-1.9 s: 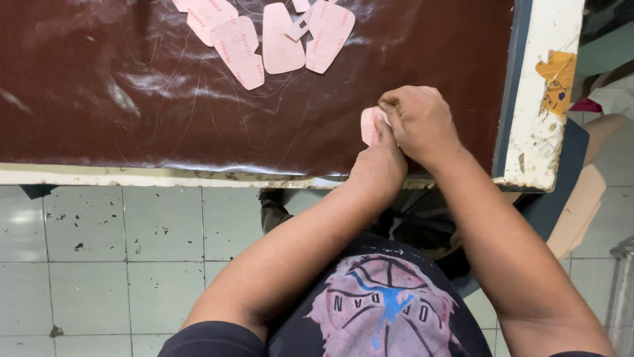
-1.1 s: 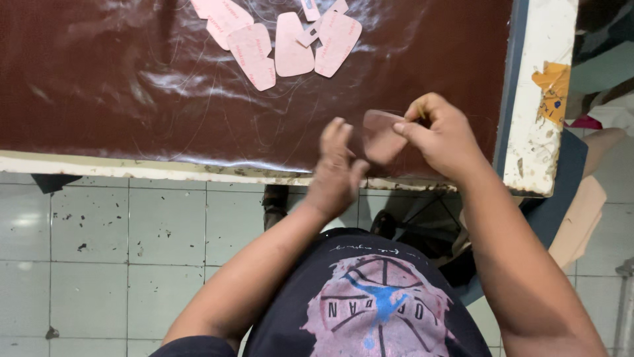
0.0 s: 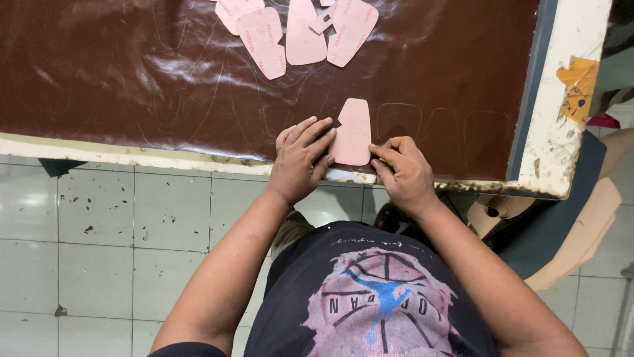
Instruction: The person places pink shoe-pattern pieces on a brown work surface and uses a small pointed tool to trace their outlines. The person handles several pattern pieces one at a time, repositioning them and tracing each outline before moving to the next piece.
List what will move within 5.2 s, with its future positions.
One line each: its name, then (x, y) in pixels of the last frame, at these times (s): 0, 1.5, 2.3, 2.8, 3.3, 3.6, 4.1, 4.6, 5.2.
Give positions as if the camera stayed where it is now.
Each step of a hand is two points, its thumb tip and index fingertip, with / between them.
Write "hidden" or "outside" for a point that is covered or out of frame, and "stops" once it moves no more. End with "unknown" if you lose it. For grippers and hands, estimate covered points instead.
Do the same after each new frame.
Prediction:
pink notched pattern piece: (353, 133) (356, 133) (357, 133) (356, 131) (357, 118) (348, 142) (355, 139) (362, 134) (364, 138)
thin pointed tracing tool: (382, 161) hidden hidden (441, 115) (407, 111) (387, 109) (354, 106) (377, 95) (394, 165)
left hand: (332, 159)/(334, 132) (335, 157)/(345, 135) (348, 166)/(355, 145) (357, 171)/(357, 154) (365, 187)/(365, 174) (367, 182)/(367, 168) (371, 174)/(367, 156) (367, 171)/(369, 145) (359, 153)/(367, 149)
right hand: (375, 162)/(372, 147) (376, 163)/(372, 150) (372, 167)/(374, 153) (438, 118)/(429, 105) (336, 145)/(336, 145) (339, 134)/(343, 133) (347, 111)/(350, 110) (372, 98)/(374, 95) (389, 168)/(391, 164)

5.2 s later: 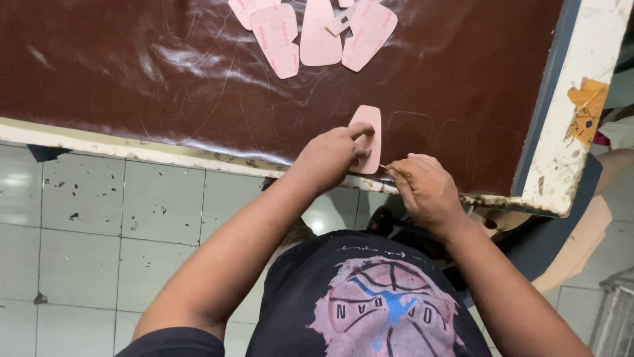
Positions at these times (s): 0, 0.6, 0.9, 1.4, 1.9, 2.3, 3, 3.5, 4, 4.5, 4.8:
thin pointed tracing tool: (395, 170) (368, 182) (410, 163) (399, 149) (389, 136) (381, 126) (384, 98) (386, 102) (383, 103) (384, 101) (391, 103)
left hand: (360, 155)/(368, 151) (356, 160)/(362, 162) (362, 159)/(366, 151) (402, 197)/(410, 173) (396, 189)/(397, 166) (386, 176)/(384, 155) (384, 172)/(379, 148) (378, 172)/(377, 151) (380, 171)/(377, 145) (378, 172)/(375, 150) (379, 173)/(375, 152)
right hand: (390, 173)/(392, 169) (367, 186)/(368, 181) (409, 165)/(405, 160) (360, 173)/(356, 167) (357, 162)/(348, 157) (373, 129)/(374, 127) (379, 97)/(384, 96) (383, 105)/(383, 101) (374, 107)/(375, 104) (374, 104)/(375, 101) (382, 106)/(385, 104)

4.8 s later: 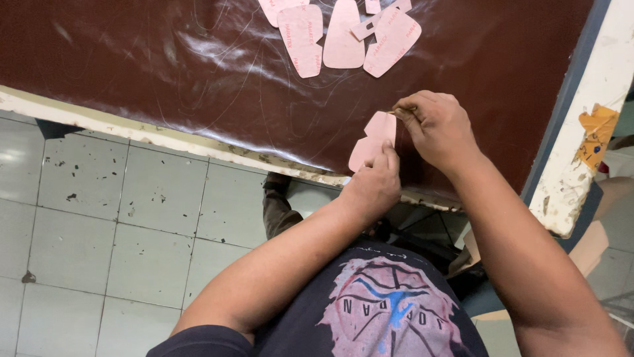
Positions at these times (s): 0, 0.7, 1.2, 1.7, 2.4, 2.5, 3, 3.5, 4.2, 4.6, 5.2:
pink notched pattern piece: (374, 142) (357, 131) (319, 120) (322, 122) (322, 125) (322, 125) (321, 124) (318, 123) (310, 117) stops
thin pointed tracing tool: (405, 109) (416, 146) (423, 170) (392, 179) (393, 179) (391, 179) (449, 142) (451, 142) (457, 197) (484, 185) (509, 160)
left hand: (386, 178)/(383, 157) (362, 175)/(356, 160) (326, 161)/(299, 116) (344, 163)/(307, 115) (339, 160)/(305, 119) (338, 159)/(304, 119) (333, 156)/(303, 119) (329, 154)/(299, 118) (319, 149)/(289, 115) stops
right hand: (396, 111)/(399, 109) (458, 160)/(446, 157) (415, 171)/(404, 168) (381, 179)/(378, 173) (380, 180)/(380, 174) (378, 180)/(378, 174) (433, 139)/(436, 135) (437, 139)/(439, 138) (441, 190)/(445, 190) (467, 178)/(472, 178) (496, 151)/(501, 154)

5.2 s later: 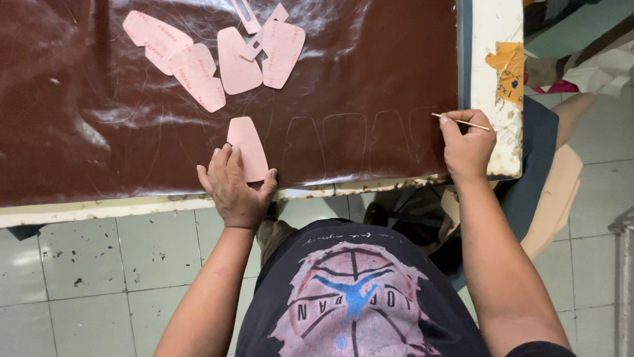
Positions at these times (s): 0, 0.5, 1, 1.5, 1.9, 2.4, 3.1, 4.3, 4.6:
pink notched pattern piece: (247, 149) (248, 154) (377, 198) (479, 121) (472, 92) (400, 71) stops
thin pointed tracing tool: (461, 121) (474, 136) (490, 122) (505, 108) (513, 108) hidden hidden hidden hidden
pink strip with two small holes: (263, 33) (263, 33) (263, 33) (263, 33) (263, 33) (263, 33) (275, 50) (293, 34) (306, 18)
pink notched pattern piece with red print: (281, 54) (281, 54) (281, 54) (281, 54) (281, 54) (281, 54) (292, 65) (295, 71) (295, 71)
left hand: (274, 172)/(236, 151) (276, 177)/(238, 156) (377, 224)/(350, 182) (281, 188)/(262, 173) (272, 183)/(245, 161) (279, 189)/(259, 171) (286, 196)/(272, 184) (308, 191)/(282, 167) (293, 191)/(274, 172)
right hand: (446, 116)/(452, 117) (473, 126)/(466, 121) (378, 175)/(370, 168) (483, 113)/(482, 102) (487, 109)/(493, 105) (456, 91)/(448, 86) (314, 45)/(307, 30) (332, 45)/(337, 35) (335, 24)/(338, 16)

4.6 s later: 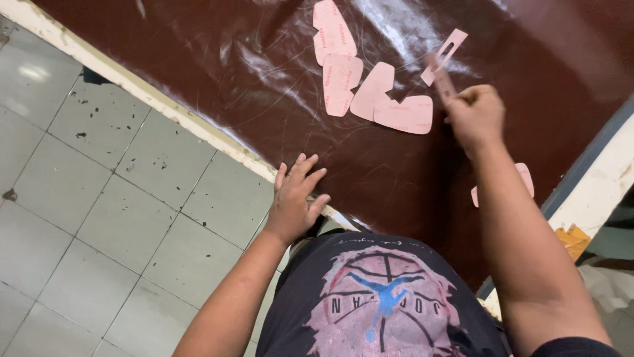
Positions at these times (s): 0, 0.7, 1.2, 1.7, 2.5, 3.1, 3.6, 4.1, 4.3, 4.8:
pink notched pattern piece: (510, 185) (510, 185) (510, 185) (510, 185) (510, 185) (510, 185) (510, 185) (510, 185) (510, 185) (528, 183)
thin pointed tracing tool: hidden hidden hidden hidden hidden hidden hidden (512, 244) (519, 240) (538, 227)
pink strip with two small holes: (442, 81) (347, 181) (347, 179) (347, 179) (345, 180) (345, 181) (367, 46) stops
left hand: (326, 198)/(323, 172) (331, 197)/(328, 190) (329, 198)/(326, 192) (328, 200)/(325, 195) (327, 199)/(318, 189) (325, 201)/(322, 186) (322, 195)/(317, 171) (315, 178)/(317, 161) (354, 185)/(369, 170) (437, 184)/(462, 171)
right hand: (454, 98)/(460, 94) (373, 165)/(377, 156) (380, 179)/(377, 164) (381, 180)/(373, 168) (381, 182)/(373, 169) (363, 181)/(366, 168) (424, 116)/(436, 99) (504, 230)/(511, 224) (494, 233)/(505, 226) (485, 234)/(493, 220)

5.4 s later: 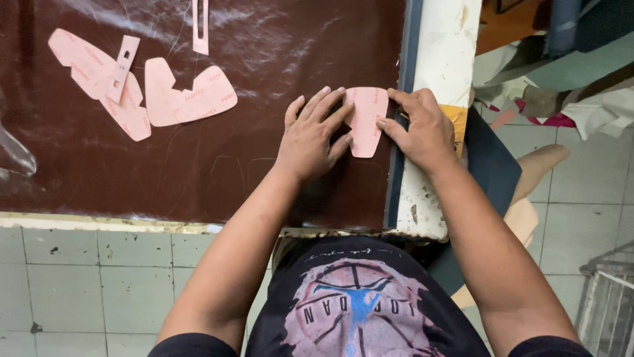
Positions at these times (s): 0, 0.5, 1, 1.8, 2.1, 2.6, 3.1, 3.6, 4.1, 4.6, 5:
thin pointed tracing tool: hidden hidden (449, 128) (448, 130) (449, 130) (447, 129) (451, 126) (358, 99) (378, 92) (397, 85) (402, 145)
left hand: (348, 140)/(348, 102) (351, 148)/(354, 111) (351, 148)/(352, 111) (351, 147)/(352, 111) (351, 147)/(352, 110) (353, 154)/(356, 114) (354, 149)/(356, 118) (389, 165)/(387, 147) (386, 158)/(388, 144) (378, 143)/(373, 124) (362, 139)/(365, 134)
right hand: (379, 125)/(391, 93) (406, 119)/(406, 104) (382, 143)/(385, 121) (375, 150)/(386, 123) (375, 151)/(386, 123) (374, 150)/(385, 122) (387, 140)/(389, 119) (350, 107)/(352, 107) (345, 102)/(347, 99) (394, 84)/(393, 80) (390, 148)/(391, 144)

